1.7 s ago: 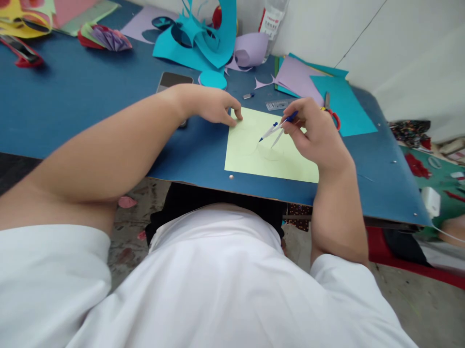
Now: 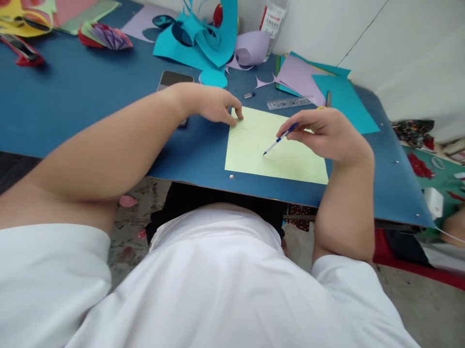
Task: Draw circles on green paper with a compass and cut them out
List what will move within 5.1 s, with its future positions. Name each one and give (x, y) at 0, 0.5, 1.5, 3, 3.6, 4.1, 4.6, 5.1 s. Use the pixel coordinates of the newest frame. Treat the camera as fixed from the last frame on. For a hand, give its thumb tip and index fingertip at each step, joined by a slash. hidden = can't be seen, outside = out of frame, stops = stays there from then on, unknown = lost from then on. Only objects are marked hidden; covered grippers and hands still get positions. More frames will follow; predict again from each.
blue and white drawing compass: (281, 137) (277, 133) (285, 142) (281, 126) (303, 107) (301, 107) stops
right hand: (277, 137)/(278, 140) (271, 133)/(274, 134) (279, 142)/(279, 144) (282, 114)/(285, 119) (310, 83)/(311, 97) (305, 87)/(304, 98) (302, 89)/(302, 98) (301, 90)/(301, 97)

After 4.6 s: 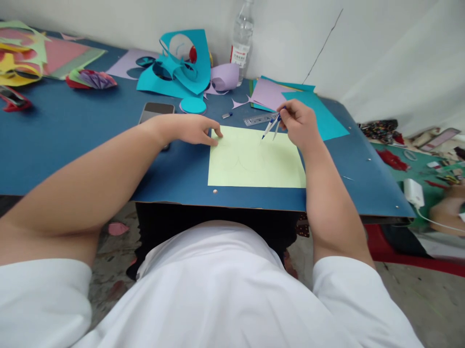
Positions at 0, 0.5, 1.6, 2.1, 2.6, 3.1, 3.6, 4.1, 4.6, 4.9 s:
right hand: (271, 108)/(275, 115) (271, 108)/(274, 113) (270, 109)/(273, 114) (269, 110)/(275, 115) (271, 108)/(279, 116) (277, 112)/(291, 118) stops

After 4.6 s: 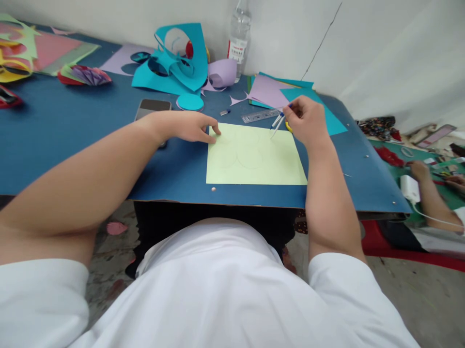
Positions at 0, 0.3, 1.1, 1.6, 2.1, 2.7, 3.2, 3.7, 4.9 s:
right hand: (275, 105)/(289, 113) (275, 105)/(290, 113) (276, 105)/(289, 113) (280, 107)/(290, 113) (276, 105)/(287, 113) (271, 111)/(278, 115) (273, 114)/(276, 117) (276, 114)/(277, 119) (275, 108)/(279, 109)

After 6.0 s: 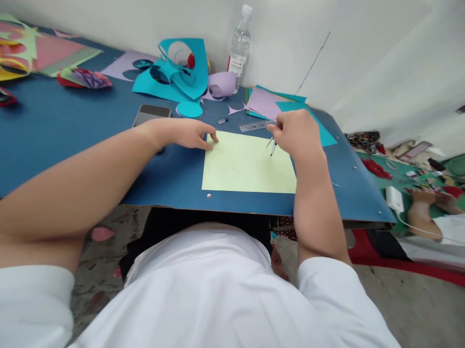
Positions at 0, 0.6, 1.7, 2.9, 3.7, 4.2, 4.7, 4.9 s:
blue and white drawing compass: (274, 141) (271, 138) (267, 129) (270, 131) (277, 144) (267, 140) (267, 132) (263, 134)
right hand: (267, 127)/(274, 134) (271, 123)/(281, 130) (265, 121)/(263, 124) (281, 122)/(274, 124) (281, 134)/(280, 141) (270, 122)/(271, 134) (271, 117)/(270, 131) (266, 123)/(266, 135)

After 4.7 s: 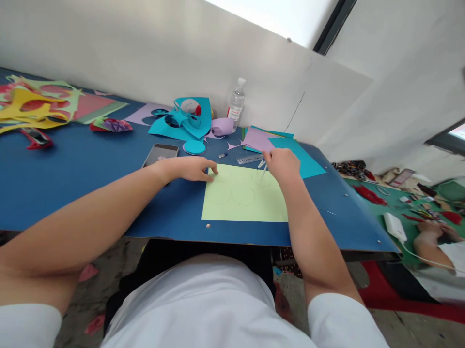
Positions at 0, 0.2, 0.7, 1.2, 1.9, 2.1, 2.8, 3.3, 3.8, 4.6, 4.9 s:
blue and white drawing compass: (264, 164) (260, 167) (272, 178) (271, 167) (259, 165) (260, 166) (264, 163) (271, 174) (262, 171) (268, 171) (269, 170)
right hand: (266, 152)/(266, 163) (262, 157)/(262, 167) (280, 170)/(280, 176) (276, 159)/(269, 163) (266, 163)/(257, 165) (266, 165)/(257, 168) (272, 158)/(263, 160) (274, 171)/(275, 180) (262, 156)/(269, 170) (264, 162)/(270, 168) (266, 164)/(271, 167)

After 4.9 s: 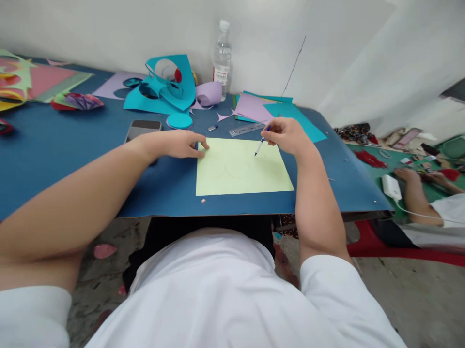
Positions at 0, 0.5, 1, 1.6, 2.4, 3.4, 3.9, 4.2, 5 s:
blue and white drawing compass: (262, 140) (268, 149) stops
left hand: (205, 156)/(206, 149) (206, 157)/(207, 149) (207, 155)/(205, 149) (209, 154)/(205, 149) stops
right hand: (259, 134)/(264, 136) (266, 142)/(274, 142) (267, 143)/(281, 141) (269, 143)/(278, 142) (265, 144)/(276, 141) (263, 145)/(277, 140) (263, 143)/(279, 141) (262, 146)/(279, 142) (258, 145)/(278, 141)

